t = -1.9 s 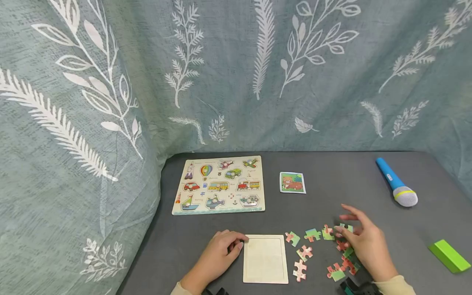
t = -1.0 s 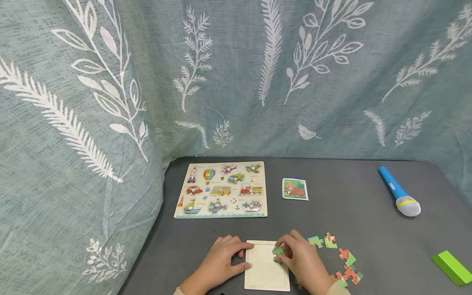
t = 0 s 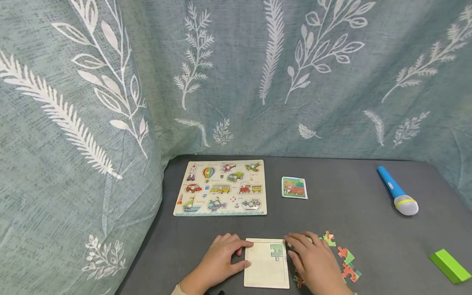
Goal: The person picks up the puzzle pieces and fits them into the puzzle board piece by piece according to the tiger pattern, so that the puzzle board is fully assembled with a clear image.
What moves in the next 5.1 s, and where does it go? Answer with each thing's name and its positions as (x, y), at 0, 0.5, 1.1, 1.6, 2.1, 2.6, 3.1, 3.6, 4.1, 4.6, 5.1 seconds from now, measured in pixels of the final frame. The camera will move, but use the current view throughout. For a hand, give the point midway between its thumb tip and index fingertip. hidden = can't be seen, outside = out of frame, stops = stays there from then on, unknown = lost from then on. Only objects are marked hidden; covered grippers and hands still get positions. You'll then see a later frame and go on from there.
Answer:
green edge puzzle piece with orange tab: (314, 240) (314, 240) (315, 242) (315, 243) (321, 242) (313, 228) (268, 249) (263, 255) stops
left hand: (243, 251) (244, 251) (243, 251) (242, 251) (243, 251) (244, 250) (243, 250) (244, 250) (243, 251) (255, 253) (255, 251)
right hand: (273, 246) (270, 252) (281, 243) (298, 240) (305, 241) (303, 224) (263, 243) (259, 261) (260, 258) (263, 258) (264, 257)

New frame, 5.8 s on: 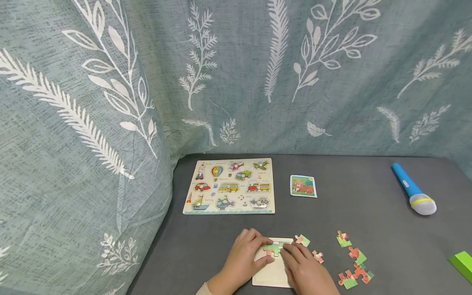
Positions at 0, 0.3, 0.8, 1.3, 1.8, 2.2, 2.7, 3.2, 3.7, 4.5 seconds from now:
green and orange corner puzzle piece: (302, 240) (302, 240) (302, 240) (302, 240) (302, 240) (303, 242) (291, 226) (279, 246) (276, 242) (261, 247)
left hand: (263, 247) (263, 245) (260, 246) (260, 246) (262, 247) (256, 251) (254, 255) (254, 254) (253, 253) (251, 251)
right hand: (272, 256) (270, 255) (268, 254) (270, 254) (293, 239) (293, 242) (279, 224) (264, 236) (261, 236) (251, 243)

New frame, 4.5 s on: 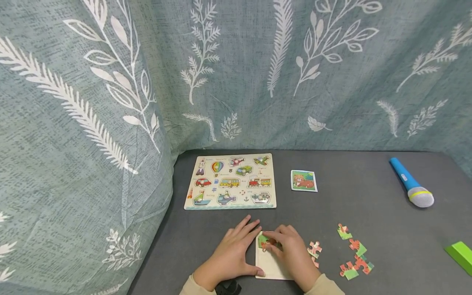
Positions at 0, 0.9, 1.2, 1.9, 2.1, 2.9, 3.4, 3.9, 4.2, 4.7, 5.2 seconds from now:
light green corner puzzle piece with orange tab: (344, 232) (344, 232) (344, 232) (344, 232) (344, 232) (344, 232) (344, 232) (342, 232) (341, 232) (335, 224) (309, 224)
right hand: (253, 238) (252, 250) (252, 249) (255, 248) stops

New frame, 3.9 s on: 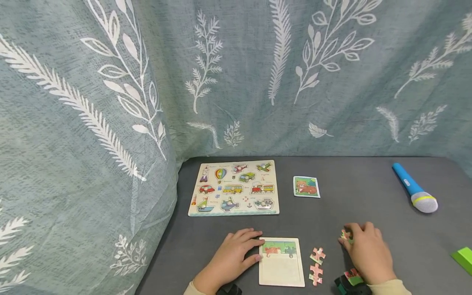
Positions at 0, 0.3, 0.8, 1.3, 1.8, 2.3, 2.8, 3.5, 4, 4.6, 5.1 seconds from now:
light green corner puzzle piece with orange tab: (346, 237) (345, 237) (339, 229) (312, 229) (312, 230) (312, 230) (310, 231) (294, 239) (288, 253) (268, 274) (268, 273)

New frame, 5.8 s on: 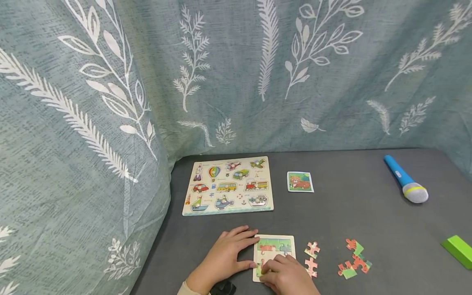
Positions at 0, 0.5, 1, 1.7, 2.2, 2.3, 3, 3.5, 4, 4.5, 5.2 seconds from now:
orange and white puzzle piece with green edge: (312, 249) (312, 249) (311, 250) (306, 242) (299, 233) (298, 234) (295, 239) (260, 261) (261, 262) (260, 259) (260, 258)
right hand: (251, 279) (298, 241) (298, 250) (292, 238) (291, 228) (290, 227) (284, 239) (250, 258) (249, 265) stops

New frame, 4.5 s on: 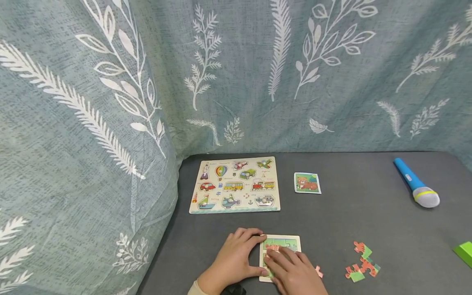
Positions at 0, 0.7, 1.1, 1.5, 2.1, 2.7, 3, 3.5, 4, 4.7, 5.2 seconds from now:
right hand: (257, 266) (258, 263) (258, 262) (258, 261) (254, 263) (253, 268) (255, 267) (254, 264) (254, 266) (254, 266) (299, 271)

